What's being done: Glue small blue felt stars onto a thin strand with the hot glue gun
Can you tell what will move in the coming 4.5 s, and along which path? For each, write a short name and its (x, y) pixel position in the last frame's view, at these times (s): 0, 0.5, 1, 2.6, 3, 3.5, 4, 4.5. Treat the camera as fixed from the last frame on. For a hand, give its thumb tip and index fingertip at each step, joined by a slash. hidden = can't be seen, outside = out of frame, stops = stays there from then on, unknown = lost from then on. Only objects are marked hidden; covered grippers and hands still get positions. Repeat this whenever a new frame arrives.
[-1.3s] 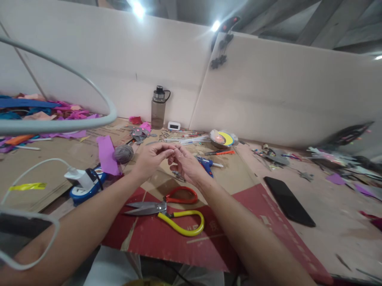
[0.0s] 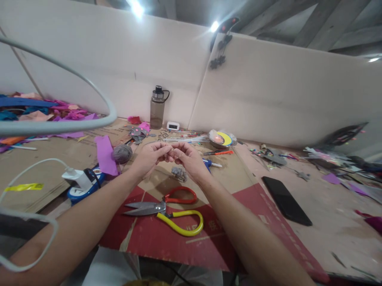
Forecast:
small blue-grey felt star: (177, 172) (177, 172) (177, 172) (172, 177) (176, 171) (172, 152) (163, 147) (176, 155)
thin grey yarn strand: (181, 176) (182, 176) (183, 175) hidden hidden (186, 175) (188, 172) (178, 168)
left hand: (172, 147)/(171, 152) (175, 150)/(172, 154) (173, 150)/(170, 147) (167, 177)/(170, 176) (170, 173)/(180, 168) (172, 151)/(168, 155) (166, 145)/(160, 145) (177, 156)/(173, 155)
right hand: (173, 149)/(173, 147) (171, 151)/(173, 152) (171, 154)/(176, 158) unknown

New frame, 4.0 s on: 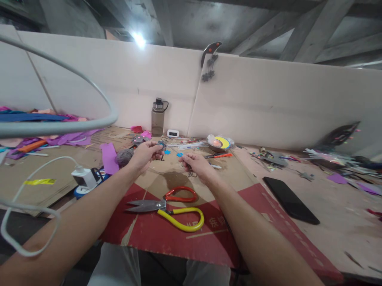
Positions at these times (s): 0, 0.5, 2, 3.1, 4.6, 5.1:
small blue-grey felt star: (162, 145) (173, 151) (173, 154) (174, 154) hidden hidden
thin grey yarn strand: (187, 171) (177, 166) (178, 168) (181, 174) (165, 132) (153, 141)
left hand: (165, 146)/(160, 146) (176, 155)/(172, 155) stops
right hand: (180, 156)/(180, 162) (178, 153)/(179, 148) (181, 153)/(180, 151) (178, 155)/(179, 160) (213, 136)/(213, 131) (201, 144)/(202, 141)

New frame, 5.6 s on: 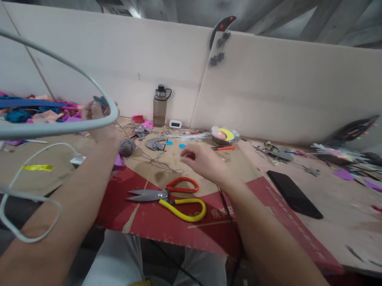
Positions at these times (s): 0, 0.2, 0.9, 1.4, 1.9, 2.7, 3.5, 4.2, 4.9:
blue hot glue gun: (204, 158) (204, 158) (202, 155) (211, 138) (195, 132) (189, 135) (189, 135) (189, 135) (199, 132)
small blue-grey felt star: (101, 102) (135, 113) (157, 128) (162, 128) (166, 131) (165, 130) stops
left hand: (100, 103)/(98, 102) (132, 112)/(129, 112) (157, 127)/(154, 129) (160, 130)/(159, 129) (166, 131)/(164, 132) (168, 131)/(165, 132) (168, 130)/(164, 131) (168, 130)/(165, 131) (163, 130)/(162, 128)
right hand: (182, 162)/(179, 162) (179, 205)/(168, 191) (201, 160)/(206, 162) (206, 148)/(205, 147) (188, 144)/(188, 139) (184, 147)/(183, 141) (183, 148)/(183, 140) (183, 148)/(183, 142) (194, 141)/(196, 138)

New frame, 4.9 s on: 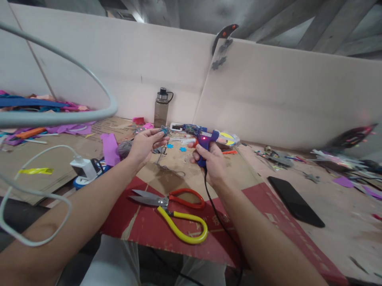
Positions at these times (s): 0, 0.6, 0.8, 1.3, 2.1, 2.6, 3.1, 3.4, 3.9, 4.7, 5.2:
blue hot glue gun: (202, 137) (213, 161) stops
small blue-grey felt star: (165, 131) (172, 137) (177, 142) (178, 142) (180, 145) (180, 146) (180, 145) (182, 146) (179, 148) (184, 149) (183, 155)
thin grey yarn strand: (164, 168) (164, 169) (168, 168) (171, 167) (172, 166) (173, 167) stops
left hand: (165, 133)/(164, 132) (173, 140)/(170, 138) (178, 144)/(175, 142) (179, 145)/(176, 143) (183, 146)/(182, 144) (183, 148)/(180, 147) (183, 145)/(179, 144) (184, 147)/(179, 145) (181, 147)/(177, 147) (184, 149)/(183, 150) (185, 157)/(184, 153)
right hand: (197, 145)/(198, 142) (198, 150)/(202, 152) (178, 149)/(186, 142) (178, 148)/(185, 143) (184, 143)/(184, 150) (184, 144)/(184, 151) (184, 145)/(184, 148) (185, 142)/(185, 149) (182, 145)/(183, 151) (186, 145)/(185, 149) (183, 153)/(182, 155)

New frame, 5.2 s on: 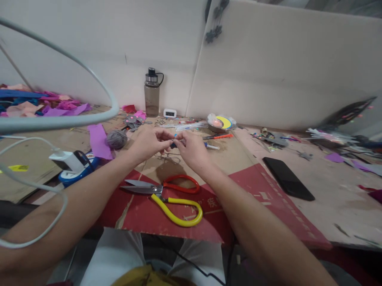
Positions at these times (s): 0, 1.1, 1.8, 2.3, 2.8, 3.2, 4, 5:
blue hot glue gun: (206, 145) (206, 145) (206, 145) (206, 145) (206, 145) (206, 145) (197, 144) hidden
small blue-grey felt star: (174, 141) (169, 138) (133, 111) (104, 103) (118, 107) (129, 111) (143, 114) (156, 124)
thin grey yarn strand: (166, 156) (166, 158) (164, 152) (170, 102) (139, 159) (146, 163) (151, 163) (153, 162)
left hand: (176, 143)/(176, 140) (168, 139)/(168, 138) (134, 109)/(131, 112) (101, 105)/(99, 102) unknown
right hand: (175, 140)/(174, 142) (174, 139)/(175, 144) (172, 132)/(170, 139) (243, 100)/(233, 112) (162, 160)/(161, 172) (167, 162)/(164, 180) (197, 150)/(197, 150) unknown

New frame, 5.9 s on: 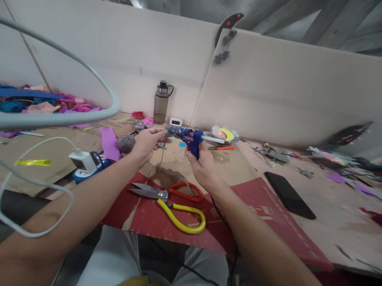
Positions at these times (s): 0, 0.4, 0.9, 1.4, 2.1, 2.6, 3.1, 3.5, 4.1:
blue hot glue gun: (193, 138) (193, 138) (193, 139) (193, 139) (199, 148) (205, 157) stops
small blue-grey felt star: (168, 133) (168, 131) (168, 132) (167, 131) (169, 131) (172, 132) (174, 132) (175, 135) (176, 137)
thin grey yarn strand: (160, 167) (160, 167) (160, 168) (161, 167) (160, 169) (162, 167) (174, 167) stops
left hand: (168, 131)/(166, 132) (167, 131)/(166, 131) (168, 131)/(166, 132) (168, 131)/(166, 131) (168, 132)/(167, 131) (168, 135)/(171, 133) (173, 135)/(172, 133) (176, 135)/(175, 136) (178, 137)/(175, 138)
right hand: (188, 151)/(186, 142) (189, 150)/(187, 140) (189, 151)/(188, 140) (189, 151)/(187, 141) (197, 154)/(200, 158) (170, 138)/(180, 134) (179, 135)/(179, 137) (179, 133)/(179, 141) (179, 134)/(178, 143)

